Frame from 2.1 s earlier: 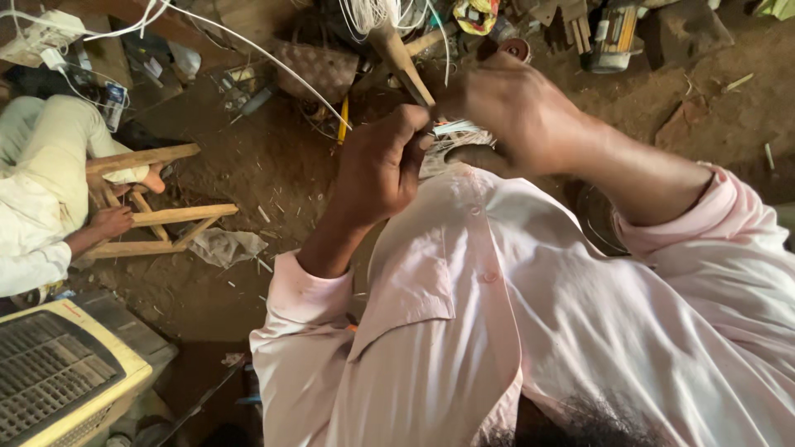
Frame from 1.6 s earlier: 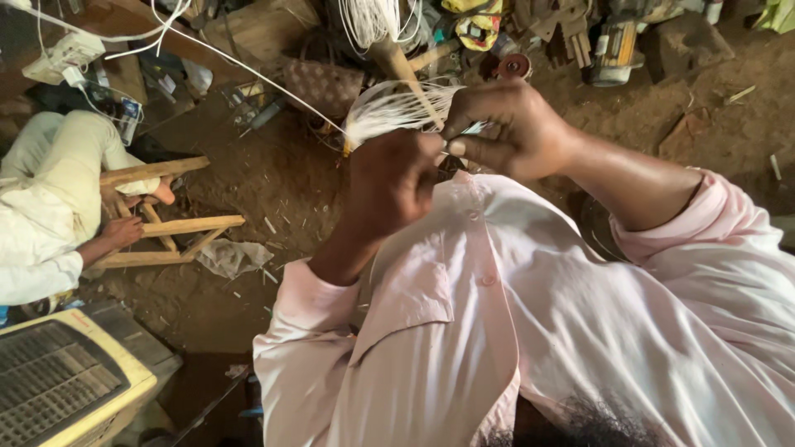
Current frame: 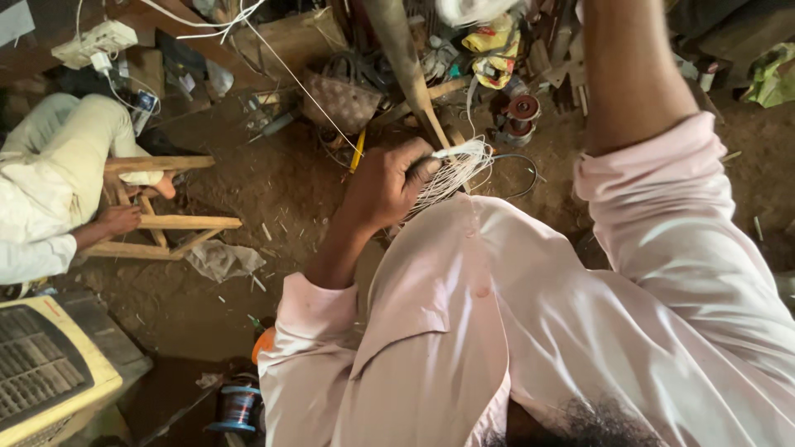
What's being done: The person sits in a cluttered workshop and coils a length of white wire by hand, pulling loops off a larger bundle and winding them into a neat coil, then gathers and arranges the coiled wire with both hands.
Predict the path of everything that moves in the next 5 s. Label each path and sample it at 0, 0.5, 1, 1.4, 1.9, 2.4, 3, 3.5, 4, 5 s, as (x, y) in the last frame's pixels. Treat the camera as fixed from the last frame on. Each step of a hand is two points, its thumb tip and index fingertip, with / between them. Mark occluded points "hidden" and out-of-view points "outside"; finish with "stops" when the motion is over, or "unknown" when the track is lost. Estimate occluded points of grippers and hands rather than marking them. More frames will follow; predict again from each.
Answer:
white wire coil: (445, 174) (444, 86) (438, 60) (432, 31) stops
white wire bundle: hidden hidden (586, 47) (591, 58) (523, 122) (547, 93) (585, 93) (605, 103) (613, 110) (599, 123)
left hand: (437, 160)/(430, 157) (420, 23)/(417, 29) unknown

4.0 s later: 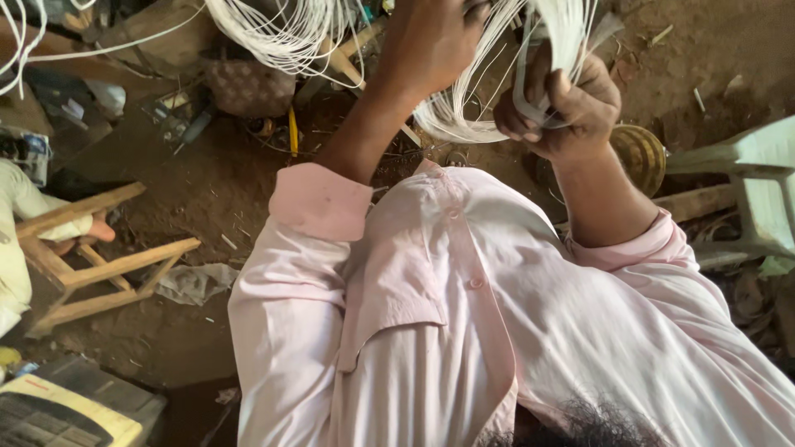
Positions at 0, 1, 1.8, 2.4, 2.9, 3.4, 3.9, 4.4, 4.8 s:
white wire bundle: (515, 68) (504, 76) (487, 74) (436, 59) (379, 71) (384, 25) outside (496, 17) (439, 66)
small white wire coil: hidden hidden hidden hidden hidden hidden (255, 44) (295, 178) (323, 213)
left hand: (484, 13)/(473, 5) (483, 19)/(480, 16) (455, 37)/(473, 34) (357, 198)/(377, 200) (279, 188)/(313, 156) (321, 53)/(326, 44) outside (269, 192)/(262, 159) (335, 186)/(323, 173)
right hand: (572, 81)/(541, 101) (527, 82)/(503, 54) (473, 118)/(458, 102) (513, 72)/(490, 6) (393, 73)/(388, 22) (397, 57)/outside outside (497, 23)/(484, 27) outside/(467, 1)

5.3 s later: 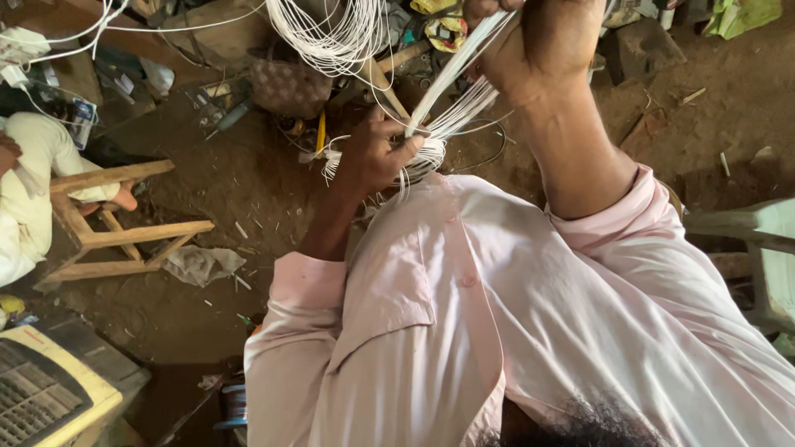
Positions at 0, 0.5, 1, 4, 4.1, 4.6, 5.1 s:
white wire bundle: (460, 81) (437, 74) (407, 130) hidden hidden hidden hidden
small white wire coil: (404, 159) (390, 171) (343, 219) (288, 199) (296, 197) (316, 213) (335, 207)
left hand: (421, 141)/(421, 125) (385, 142)/(392, 135) (332, 198)/(343, 198) (245, 201)/(259, 168) (255, 195)/(269, 162) (287, 215)/(306, 196) (311, 220)/(323, 204)

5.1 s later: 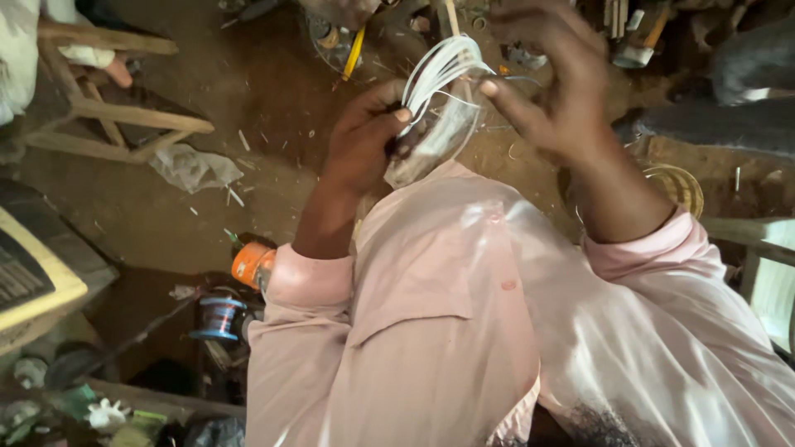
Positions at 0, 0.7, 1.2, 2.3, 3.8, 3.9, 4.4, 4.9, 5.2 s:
small white wire coil: (437, 106) (371, 145) (320, 152) (310, 173) (352, 134) (364, 144) (413, 146) (392, 146) (386, 173)
left hand: (407, 114)/(423, 100) (373, 167)/(373, 147) (325, 170)/(325, 160) (313, 183)/(320, 185) (353, 149)/(357, 149) (367, 154)/(372, 151) (315, 161)/(332, 166) (316, 129)/(321, 153) (319, 143)/(320, 167)
right hand: (486, 88)/(502, 54) (417, 179)/(417, 166) (349, 183)/(349, 175) (337, 182)/(337, 173) (433, 198)/(453, 151) (381, 192)/(372, 148) (536, 72)/(535, 94) (445, 167)/(451, 107) (406, 144)/(426, 127)

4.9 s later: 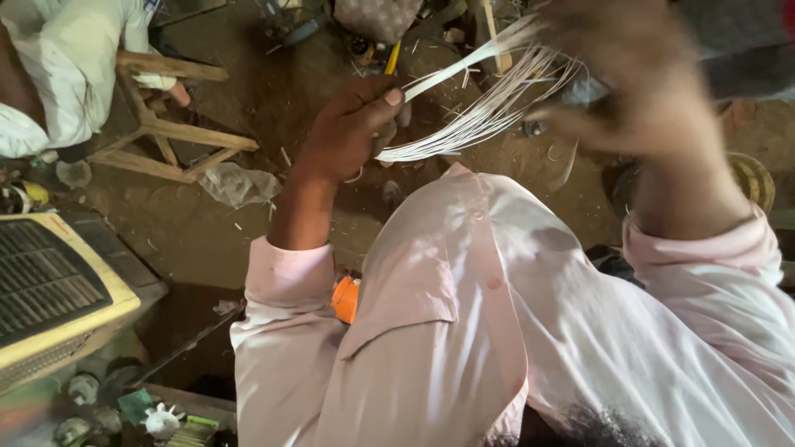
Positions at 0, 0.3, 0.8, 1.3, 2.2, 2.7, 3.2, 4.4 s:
small white wire coil: (478, 99) (470, 129) (477, 101) (502, 121) (574, 77) (659, 49) (641, 27) (640, 8)
left hand: (398, 95)/(400, 121) (407, 102)/(402, 132) (389, 126)/(400, 118) (489, 86)/(488, 88) (515, 34)/(518, 42) outside outside outside
right hand: (537, 111)/(550, 39) (491, 97)/(513, 76) (562, 31)/(566, 27) (507, 96)/(513, 71) (584, 64)/(587, 11) outside (572, 83)/(561, 71) (580, 131)/(632, 33)

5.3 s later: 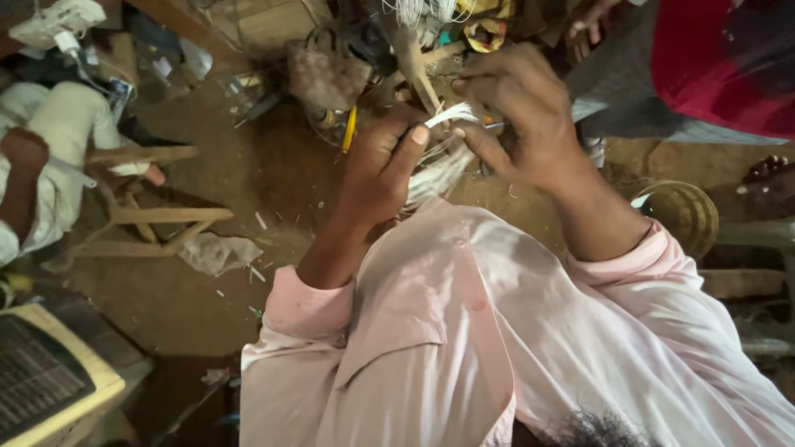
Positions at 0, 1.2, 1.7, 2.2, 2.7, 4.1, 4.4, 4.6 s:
small white wire coil: (441, 149) (504, 110) (502, 128) (504, 137) (461, 133) (398, 122) (393, 127) (386, 138)
left hand: (425, 129)/(433, 131) (495, 124)/(487, 104) (505, 134)/(498, 121) (513, 136)/(508, 123) (463, 139)/(448, 122) (397, 129)/(397, 125) (392, 136)/(390, 129) (385, 144)/(379, 131)
right hand: (458, 131)/(467, 94) (497, 125)/(504, 99) (518, 115)/(512, 107) (521, 120)/(513, 105) outside unknown

